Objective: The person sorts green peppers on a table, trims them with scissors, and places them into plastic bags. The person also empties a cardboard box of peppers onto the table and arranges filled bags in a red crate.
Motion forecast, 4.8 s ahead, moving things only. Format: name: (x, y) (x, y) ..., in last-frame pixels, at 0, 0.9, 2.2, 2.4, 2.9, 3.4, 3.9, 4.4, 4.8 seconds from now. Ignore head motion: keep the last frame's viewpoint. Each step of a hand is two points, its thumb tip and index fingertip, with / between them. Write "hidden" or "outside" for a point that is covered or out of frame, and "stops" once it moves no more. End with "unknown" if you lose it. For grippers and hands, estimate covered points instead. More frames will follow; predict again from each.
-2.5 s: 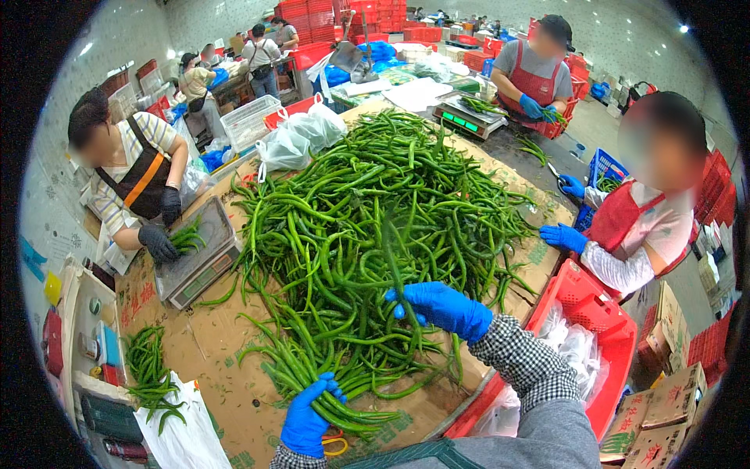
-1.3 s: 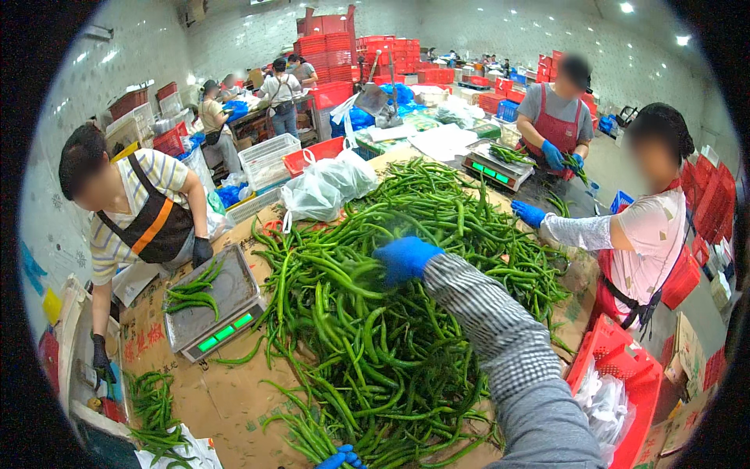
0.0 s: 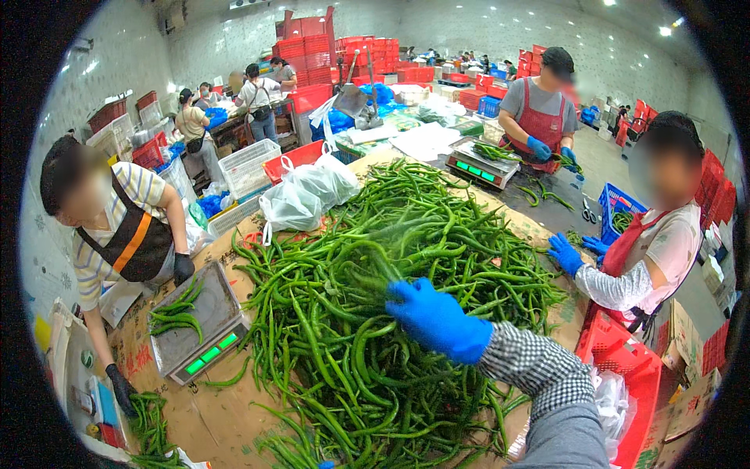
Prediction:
bunch of green peppers: (299, 451) (287, 465) outside outside outside outside outside outside (364, 453)
long green pepper: hidden (356, 223) outside outside hidden hidden hidden hidden hidden
long green pepper: hidden hidden hidden hidden (465, 344) (454, 407) hidden hidden hidden
left hand: outside/(328, 464) outside/(316, 468) outside/(376, 453) outside/(365, 458) outside/(328, 467) outside/(346, 459) outside/(351, 462) outside/(330, 464) (375, 450)/(380, 430)
right hand: (411, 321)/(394, 306) (379, 228)/(379, 220) outside outside (469, 383)/(458, 378) (459, 437)/(432, 428) (402, 462)/(389, 446) (522, 301)/(518, 292) (424, 441)/(403, 439)

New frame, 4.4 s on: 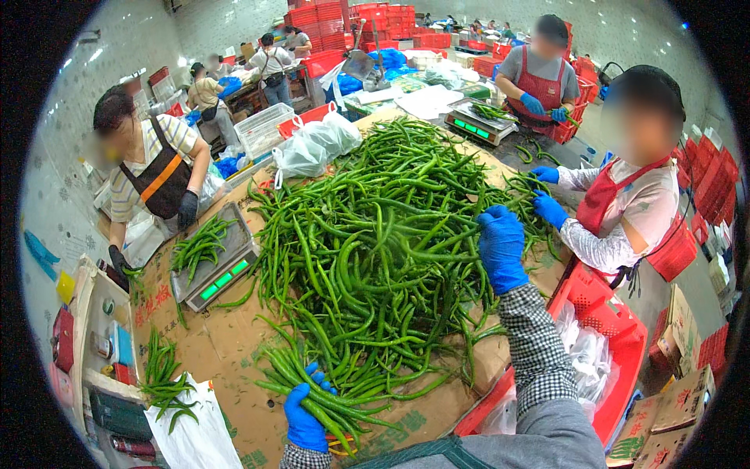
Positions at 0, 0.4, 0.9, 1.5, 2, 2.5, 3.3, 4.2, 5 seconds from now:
bunch of green peppers: (312, 396) (340, 356) (313, 376) (287, 398) (289, 403) (302, 398) (334, 383) (302, 401) (303, 398)
left hand: (304, 388)/(311, 368) (348, 351)/(357, 339) (308, 369)/(318, 350) (273, 389)/(286, 377) (273, 397)/(278, 376) (288, 392)/(297, 369) (330, 381)/(336, 366) (285, 391)/(297, 373) (285, 390)/(297, 372)
right hand: (486, 227)/(481, 219) (385, 337)/(366, 330) (347, 198)/(346, 172) (466, 269)/(457, 251) (388, 246)/(383, 232) (464, 218)/(451, 207) (328, 361)/(329, 339) (475, 241)/(482, 238) (496, 282)/(481, 275)

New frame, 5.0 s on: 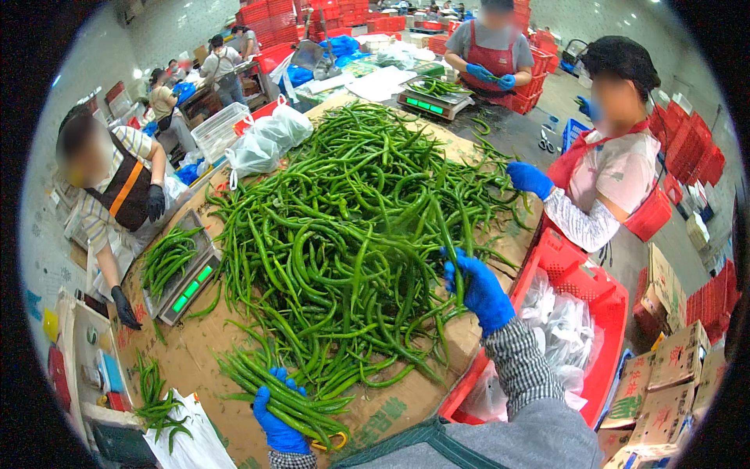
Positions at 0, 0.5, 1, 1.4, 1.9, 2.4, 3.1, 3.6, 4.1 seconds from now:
bunch of green peppers: (281, 396) (281, 401) (286, 397) (285, 400) (288, 398) (292, 387) (302, 378) (294, 380) (290, 384)
small handful of green peppers: (451, 252) (439, 190) (438, 169) (375, 241) (351, 290) (309, 320) hidden hidden hidden
long green pepper: hidden hidden hidden hidden hidden hidden (285, 369) (296, 365) (332, 353)
left hand: (262, 390)/(272, 371) (263, 395)/(272, 374) (268, 388)/(279, 368) (264, 390)/(273, 370) (268, 388)/(279, 368) (286, 378)/(293, 361) (283, 362)/(299, 353) (278, 361)/(291, 348) (268, 366)/(288, 350)
right hand: (461, 256)/(445, 251) (430, 195)/(435, 194) (434, 153)/(426, 150) (380, 222)/(362, 218) (352, 269)/(333, 268) (318, 350)/(308, 330) (305, 362)/(298, 364) (299, 339)/(294, 353) (314, 321)/(305, 335)

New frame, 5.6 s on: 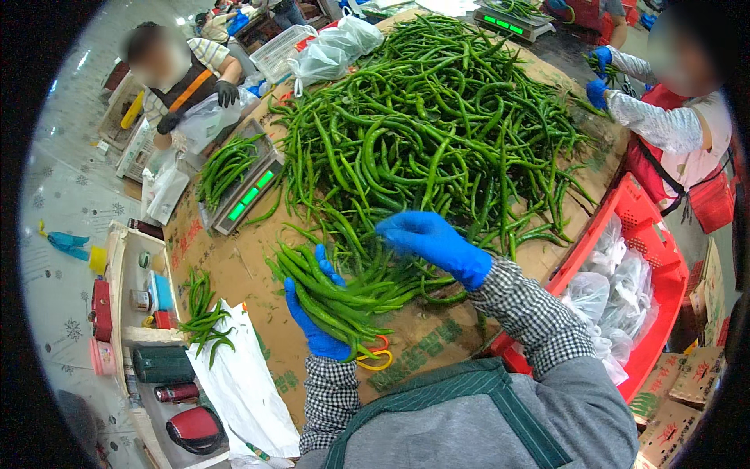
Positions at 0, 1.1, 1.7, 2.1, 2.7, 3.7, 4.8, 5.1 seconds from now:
bunch of green peppers: (330, 299) (332, 296) (321, 302) (318, 304) (313, 298) (305, 314) (309, 308) (335, 321)
pair of long green peppers: hidden (395, 297) (432, 212) (411, 253) (411, 253) hidden hidden hidden
thin dark green pepper: hidden hidden hidden hidden hidden hidden (502, 297) (481, 382)
left hand: (289, 281)/(313, 248) (281, 282)/(296, 247) (279, 289)/(285, 267) (275, 290)/(281, 270) (269, 292)/(276, 268) (268, 291)/(286, 259) (275, 293)/(285, 278) (299, 299)/(316, 275)
right hand: (390, 238)/(381, 231) (425, 303)/(410, 287) (509, 163)/(497, 174) (442, 188)/(439, 157) (348, 330)/(345, 313) (370, 310)/(362, 280) (583, 242)/(557, 241) (512, 335)/(491, 334)

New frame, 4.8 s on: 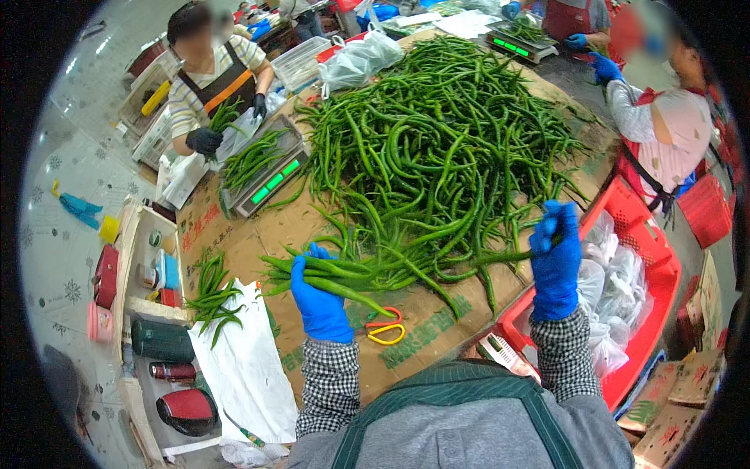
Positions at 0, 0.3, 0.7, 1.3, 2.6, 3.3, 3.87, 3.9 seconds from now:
bunch of green peppers: (328, 277) (356, 281) (394, 294) (440, 271) (386, 290) (291, 345) (300, 329) (301, 330)
thin dark green pepper: (506, 257) (494, 330) (568, 356) hidden hidden hidden hidden hidden
long green pepper: hidden hidden hidden hidden hidden (470, 203) (448, 212) (444, 213)
left hand: (298, 259)/(307, 247) (325, 256)/(343, 236) (379, 279)/(396, 252) (416, 245)/(435, 216) (361, 270)/(376, 255) (263, 333)/(275, 311) (273, 318)/(288, 292) (274, 318)/(289, 293)
right hand: (571, 206)/(549, 206) (519, 280)/(500, 283) (619, 332)/(603, 327) (643, 359)/(643, 345) (670, 283)/(677, 270) (485, 192)/(466, 185) (449, 217)/(428, 205) (446, 219)/(425, 207)

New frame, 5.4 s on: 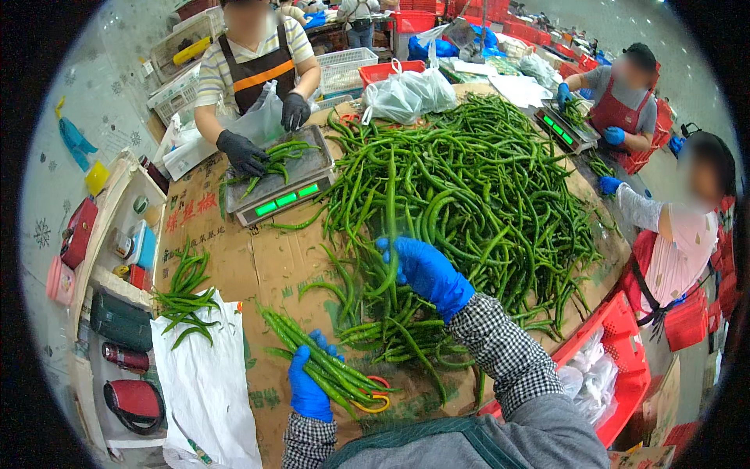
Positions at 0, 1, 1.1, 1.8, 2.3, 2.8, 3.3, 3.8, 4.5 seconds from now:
bunch of green peppers: (322, 367) (338, 362) (327, 362) (313, 366) (280, 370) (288, 394) (301, 382) (312, 378) (331, 385)
scissors with red and yellow handles: (369, 395) (369, 395) (369, 395) (369, 395) (366, 395) (360, 389) (405, 387) stops
left hand: (304, 350)/(314, 334) (318, 350)/(336, 328) (305, 350)/(324, 325) (294, 357)/(306, 334) (265, 360)/(275, 335) (277, 384)/(283, 361) (322, 400)/(317, 378) (322, 400)/(303, 372) (335, 406)/(320, 380)
right hand: (400, 242)/(381, 245) (367, 338)/(362, 314) (401, 247)/(405, 224) (508, 208)/(498, 191) (378, 395)/(370, 377) (370, 397)/(366, 379) (401, 404)/(399, 387) (391, 416)/(401, 381) (391, 400)/(407, 381)

